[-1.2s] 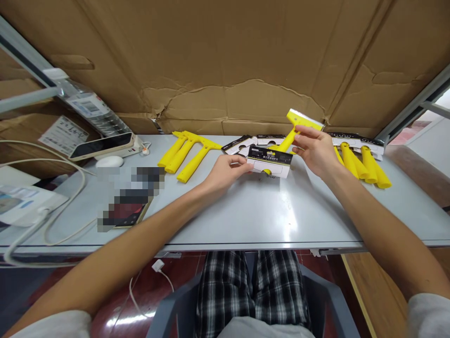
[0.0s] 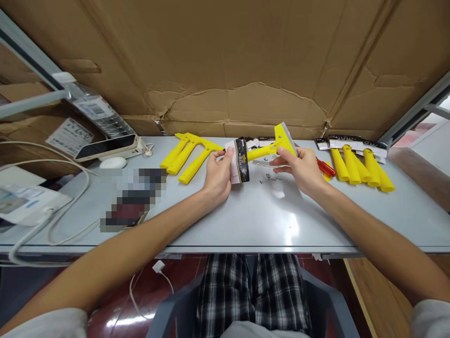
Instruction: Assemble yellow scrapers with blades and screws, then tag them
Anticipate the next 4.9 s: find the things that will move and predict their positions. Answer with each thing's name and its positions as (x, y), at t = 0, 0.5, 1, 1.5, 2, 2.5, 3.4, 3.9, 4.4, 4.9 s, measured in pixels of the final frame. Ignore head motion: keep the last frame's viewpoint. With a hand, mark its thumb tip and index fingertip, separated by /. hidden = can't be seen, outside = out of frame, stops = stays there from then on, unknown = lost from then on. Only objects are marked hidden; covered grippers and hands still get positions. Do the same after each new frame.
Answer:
yellow plastic scraper: (268, 150) (271, 148) (271, 152) (251, 175) (251, 174) (259, 169) (262, 185) (262, 192) (257, 198) (254, 194)
black and white cardboard tag: (238, 161) (253, 158) (251, 162) (259, 167) (260, 155) (272, 144) (253, 156) (249, 167) (251, 171) (252, 170)
left hand: (235, 145)/(226, 154) (252, 164)/(246, 149) (260, 170)/(255, 157) (265, 176)/(249, 152) (264, 173)/(250, 145) (266, 176)/(248, 156) (250, 157)/(246, 162) (244, 167)/(244, 156) (246, 171)/(246, 169) (234, 196)/(231, 181)
right hand: (274, 148)/(276, 155) (283, 142)/(283, 150) (284, 143)/(283, 145) (269, 156)/(265, 150) (267, 161)/(265, 158) (278, 147)/(279, 149) (251, 183)/(258, 168) (255, 187)/(256, 177) (251, 189)/(251, 188) (272, 210)/(270, 186)

